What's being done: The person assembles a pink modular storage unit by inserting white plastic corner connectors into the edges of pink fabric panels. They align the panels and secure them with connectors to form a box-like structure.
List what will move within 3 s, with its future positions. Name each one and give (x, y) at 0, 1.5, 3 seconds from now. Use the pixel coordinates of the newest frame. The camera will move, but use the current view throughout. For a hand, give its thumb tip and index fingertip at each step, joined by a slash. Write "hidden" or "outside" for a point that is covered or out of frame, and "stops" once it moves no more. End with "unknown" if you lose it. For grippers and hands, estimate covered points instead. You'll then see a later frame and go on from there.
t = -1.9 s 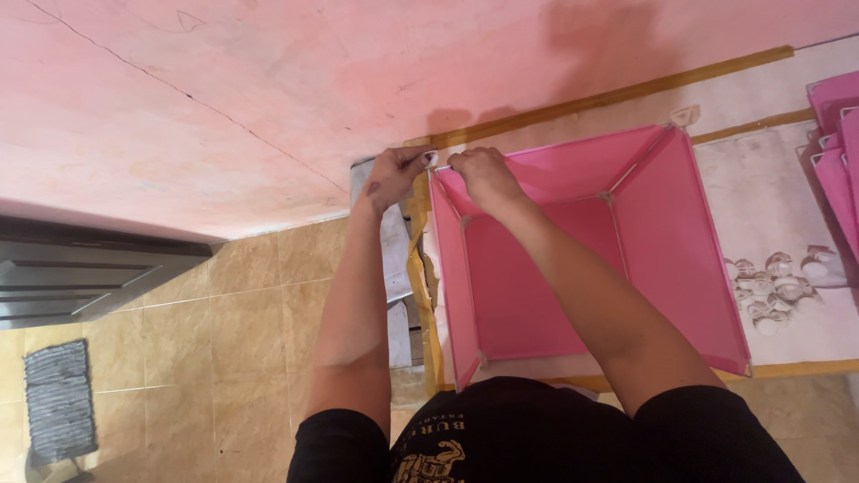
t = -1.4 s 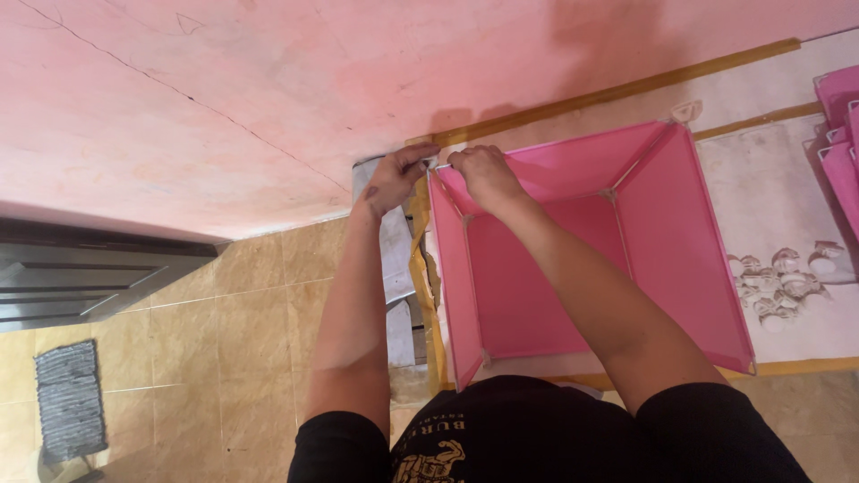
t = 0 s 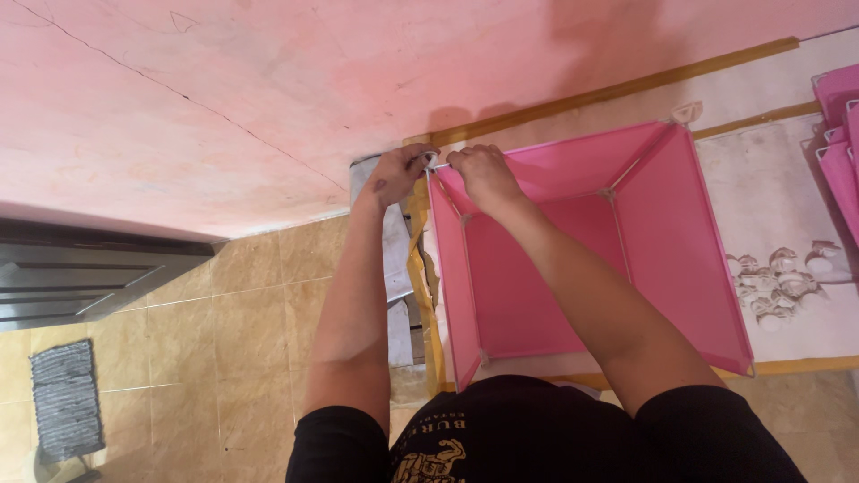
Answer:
right hand: (462, 168)/(454, 168) (429, 208)/(444, 204) (464, 165)/(454, 152)

